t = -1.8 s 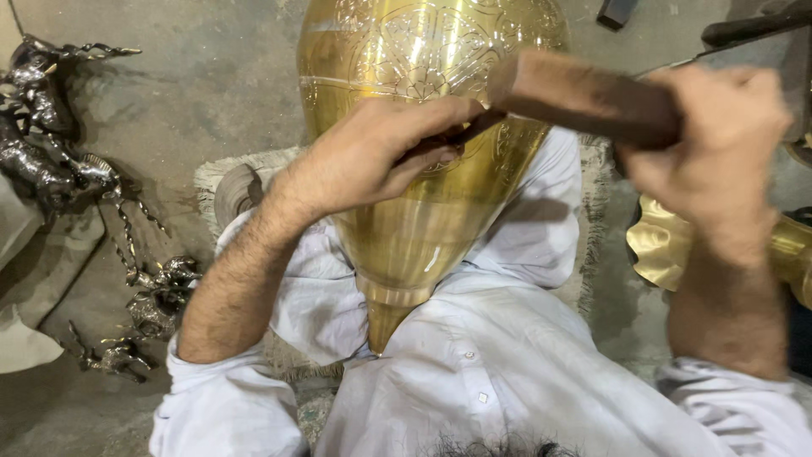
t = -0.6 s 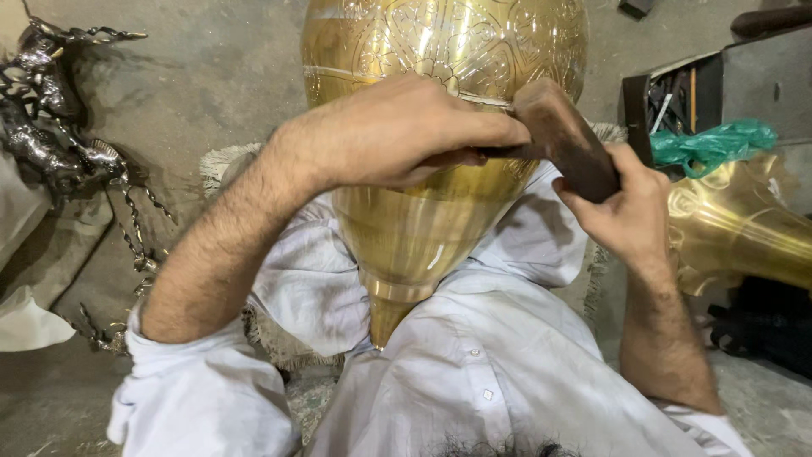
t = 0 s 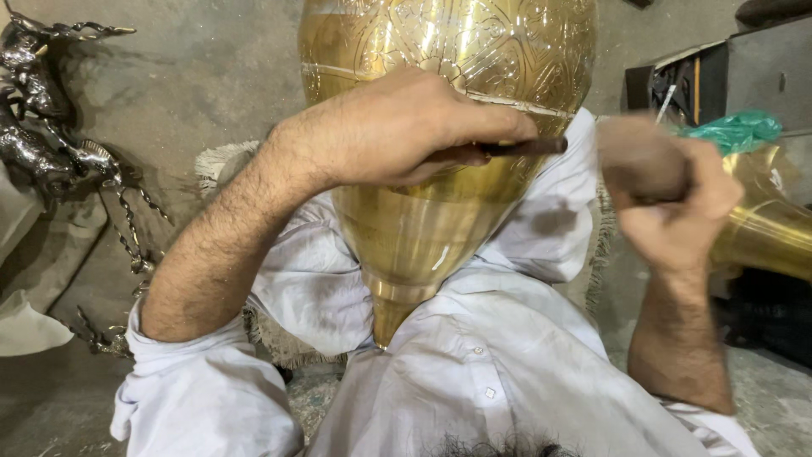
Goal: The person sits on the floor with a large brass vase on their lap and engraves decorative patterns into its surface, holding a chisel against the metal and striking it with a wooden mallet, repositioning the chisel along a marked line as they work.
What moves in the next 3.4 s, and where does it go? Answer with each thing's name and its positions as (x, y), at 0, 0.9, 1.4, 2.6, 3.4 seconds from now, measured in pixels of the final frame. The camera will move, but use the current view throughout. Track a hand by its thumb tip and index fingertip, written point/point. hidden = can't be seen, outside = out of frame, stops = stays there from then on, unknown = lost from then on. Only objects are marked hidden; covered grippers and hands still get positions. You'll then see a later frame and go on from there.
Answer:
dark metal chisel: (518, 149) (469, 117) (465, 109) (451, 62) (474, 65)
flat wooden mallet: (644, 163) (611, 63) (669, 14) (606, 203) outside
left hand: (463, 156)/(528, 135) (459, 146)/(474, 86) (456, 145)/(460, 85) (455, 106)/(456, 35) (464, 112)/(469, 41)
right hand: (621, 169)/(652, 145) (652, 102)/(682, 43) (643, 81)/(664, 17) (535, 197)/(557, 178) (670, 12)/outside

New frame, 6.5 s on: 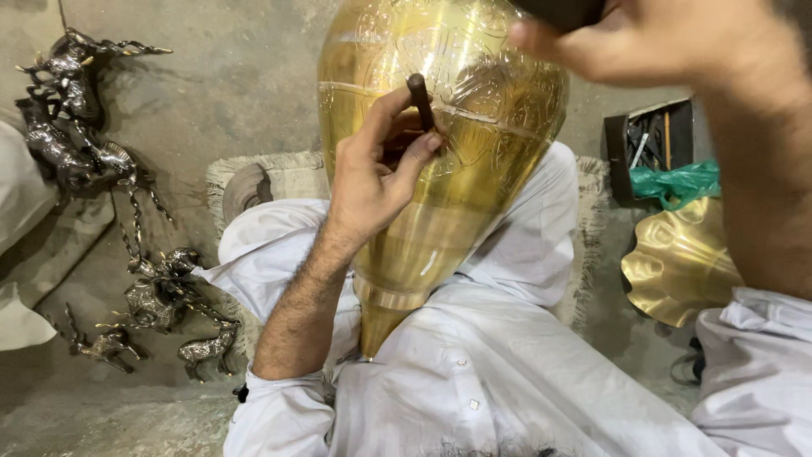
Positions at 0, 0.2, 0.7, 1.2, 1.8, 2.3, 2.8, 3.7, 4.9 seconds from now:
dark metal chisel: (424, 109) (429, 108) (449, 113) (435, 128) (407, 146) (428, 140) (478, 168) (467, 146) hidden
flat wooden mallet: (561, 10) (511, 6) (635, 21) (633, 43) (503, 64) (477, 68) (572, 166) (549, 169) (549, 209)
left hand: (430, 138)/(417, 90) (431, 140)/(424, 96) (442, 148)/(443, 96) (438, 158)/(429, 112) (426, 165)/(401, 124) (427, 168)/(422, 127) (460, 180)/(503, 153) (452, 174)/(473, 129) (441, 455)/(455, 451)
right hand: (550, 44)/(564, 9) (542, 45)/(564, 22) (590, 68)/(609, 21) (585, 80)/(607, 31) (617, 82)/(620, 59) (599, 106)/(603, 85) (596, 163)/(605, 141) (544, 206)/(567, 191) (510, 207)/(524, 200)

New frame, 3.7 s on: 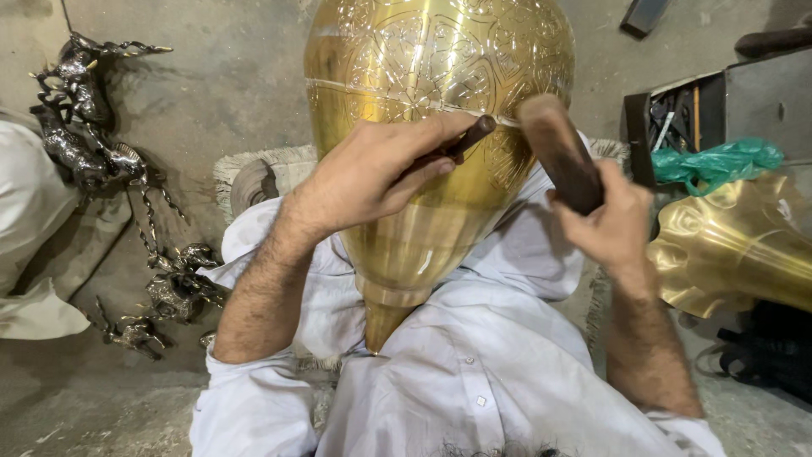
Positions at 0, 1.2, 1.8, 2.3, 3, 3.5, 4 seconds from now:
dark metal chisel: (464, 140) hidden hidden hidden (480, 265) (362, 113) (343, 83)
flat wooden mallet: (562, 155) (562, 197) (558, 194) (546, 195) stops
left hand: (449, 170)/(470, 121) outside outside outside (507, 223)/(483, 201) (375, 131)/(354, 115) (369, 119)/(344, 84)
right hand: (557, 195)/(581, 178) (520, 196)/(536, 188) (519, 190)/(532, 183) (512, 195)/(524, 188) (510, 194)/(523, 188) (508, 198)/(517, 195) (511, 206)/(520, 203)

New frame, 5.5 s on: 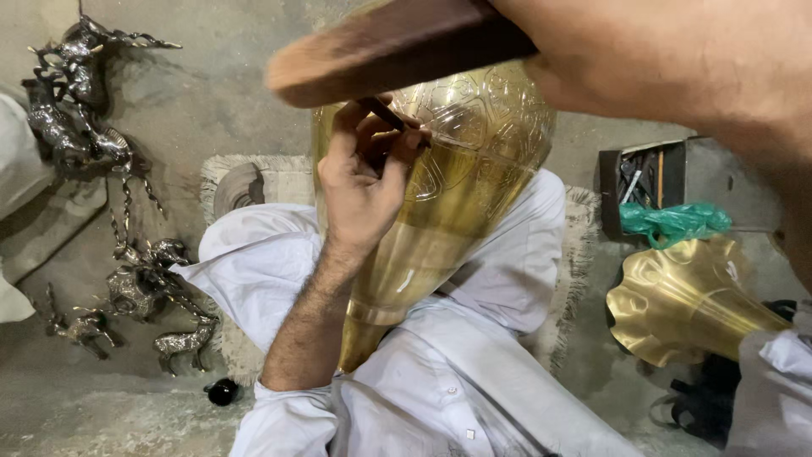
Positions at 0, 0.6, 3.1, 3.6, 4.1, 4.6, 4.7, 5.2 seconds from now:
dark metal chisel: (393, 119) (397, 102) (421, 104) (426, 108) (412, 114) (393, 135) (392, 145) (406, 171)
flat wooden mallet: (412, 46) outside (554, 50) (459, 71) (376, 90) (296, 107) (314, 125) (278, 173)
left hand: (408, 134)/(383, 96) (413, 128)/(394, 83) (435, 131)/(427, 83) (437, 135)/(429, 87) (422, 144)/(408, 104) (415, 153)/(393, 127) (415, 156)/(391, 131) (413, 178)/(381, 166)
right hand: (511, 32)/(508, 10) (517, 19)/outside (551, 60)/(575, 63) unknown

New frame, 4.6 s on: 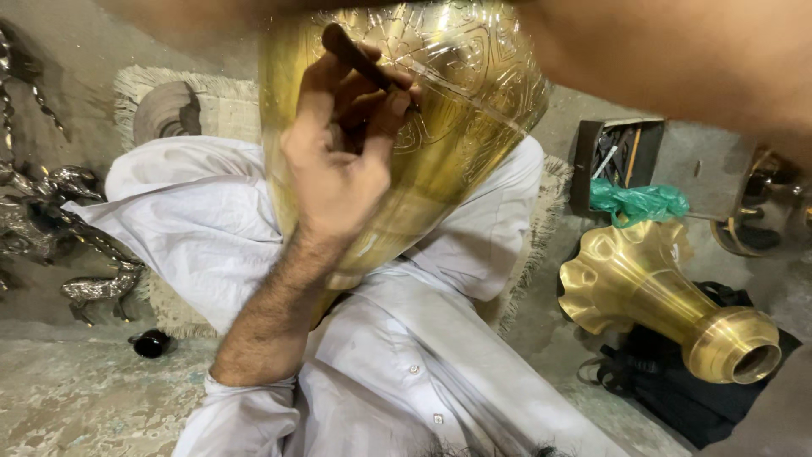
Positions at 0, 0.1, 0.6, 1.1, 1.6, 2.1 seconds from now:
dark metal chisel: (368, 69) (365, 81) (379, 117) (390, 116) (400, 116) (401, 114)
flat wooden mallet: (241, 10) (266, 39) (215, 99) (224, 101) (320, 92) (311, 88)
left hand: (392, 96)/(369, 58) (392, 99)/(366, 62) (387, 126)/(350, 106) (383, 139)/(348, 127) (388, 127)/(361, 120) (392, 120)/(377, 106)
right hand: (535, 20)/(553, 22) (524, 22)/(543, 24) (465, 91)/(484, 89) (431, 90)/(449, 90) (452, 89)/(468, 86) (474, 87)/(488, 83)

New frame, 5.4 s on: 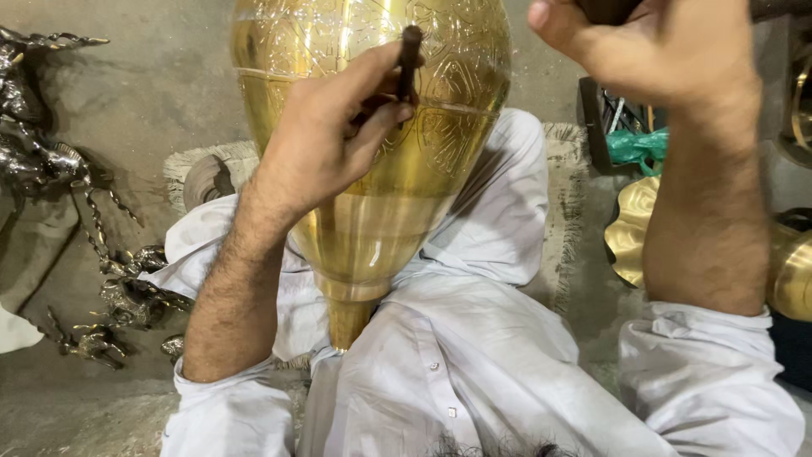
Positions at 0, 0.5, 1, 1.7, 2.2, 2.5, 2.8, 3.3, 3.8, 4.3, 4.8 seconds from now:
dark metal chisel: (407, 69) (434, 76) (449, 101) (464, 136) (459, 164) (455, 180) (459, 147) (464, 148) (442, 110) (399, 84) (365, 115)
flat wooden mallet: hidden (601, 41) (536, 73) (546, 142) (576, 192) (517, 203) (504, 149) (602, 164) (544, 100) (617, 28) (449, 35)
left hand: (406, 111)/(409, 46) (417, 117)/(433, 65) (429, 131)/(465, 83) (424, 154)/(468, 131) (422, 168)/(461, 161) (419, 167)/(459, 177) (417, 159)/(456, 141) (418, 151)/(478, 138) (417, 136)/(450, 96) (394, 125)/(397, 62) (371, 136)/(344, 89)

